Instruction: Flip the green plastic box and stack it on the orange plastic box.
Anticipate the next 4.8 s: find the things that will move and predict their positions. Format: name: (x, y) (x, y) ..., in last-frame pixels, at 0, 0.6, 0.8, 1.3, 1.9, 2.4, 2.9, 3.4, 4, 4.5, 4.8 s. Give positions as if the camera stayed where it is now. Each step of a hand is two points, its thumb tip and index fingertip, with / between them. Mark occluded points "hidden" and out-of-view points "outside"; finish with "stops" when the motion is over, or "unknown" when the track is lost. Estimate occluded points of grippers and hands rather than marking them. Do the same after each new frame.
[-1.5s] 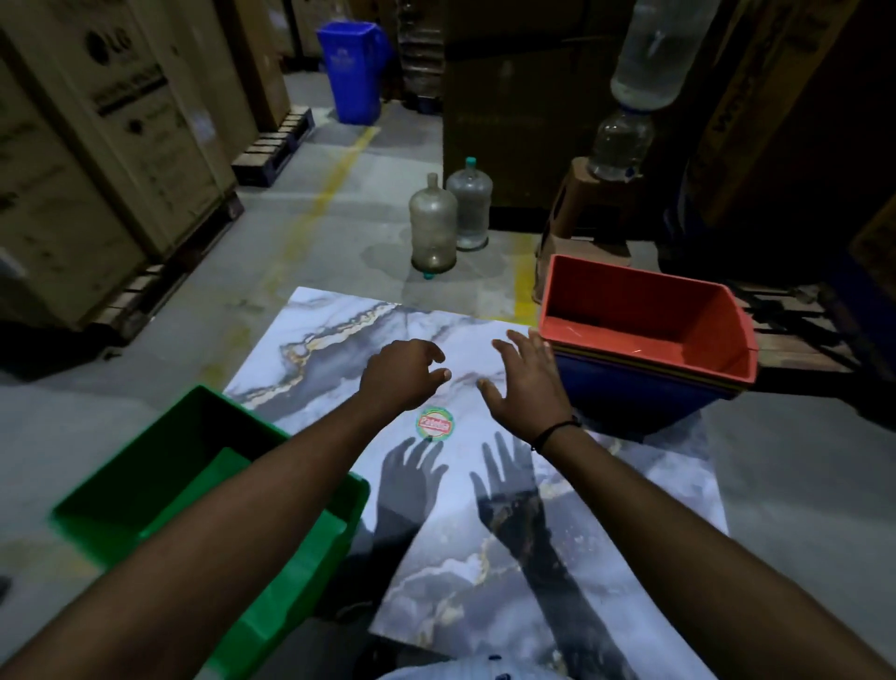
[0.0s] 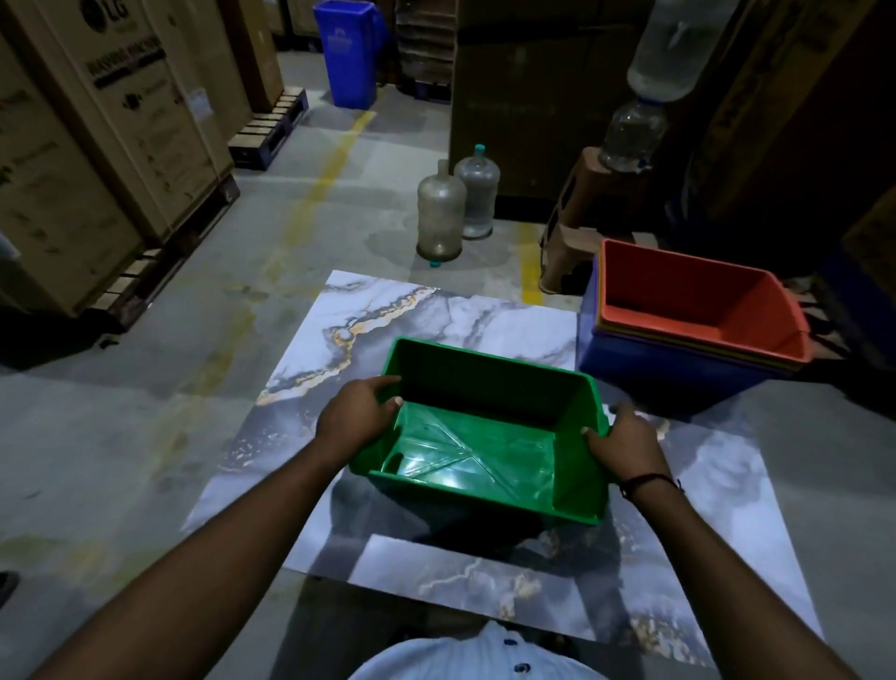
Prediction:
green plastic box: (483, 432) (534, 390) (561, 393) (655, 387) (788, 273) (796, 250) (756, 269) (720, 287) stops
left hand: (399, 399)/(398, 377) (407, 380)/(421, 365) (430, 374)/(439, 360) (543, 303)/(553, 301) (694, 280)/(636, 202) (711, 288)/(648, 203) (685, 305)/(638, 252) (648, 325)/(615, 293) (639, 318)/(605, 270) (644, 321)/(609, 270) (648, 322)/(612, 278)
right hand: (584, 431)/(609, 414) (661, 361)/(661, 341) (689, 364)/(697, 345) (793, 388)/(792, 389) (841, 344)/(861, 321) (821, 315)/(849, 293) (787, 316)/(835, 285) (754, 336)/(804, 315) (751, 337)/(799, 318) (751, 336)/(802, 317) (752, 341)/(817, 318)

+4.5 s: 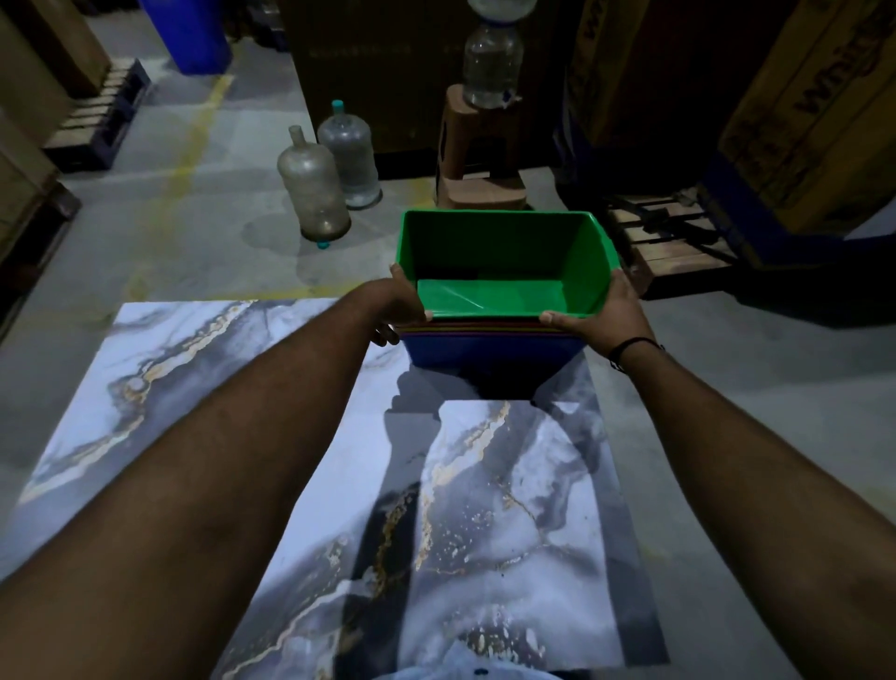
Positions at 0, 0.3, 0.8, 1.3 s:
left hand: (432, 315)/(392, 259) (432, 317)/(394, 268) (455, 340)/(433, 291) (456, 370)/(443, 294)
right hand: (540, 312)/(608, 272) (545, 317)/(619, 271) (507, 350)/(549, 288) (501, 384)/(530, 299)

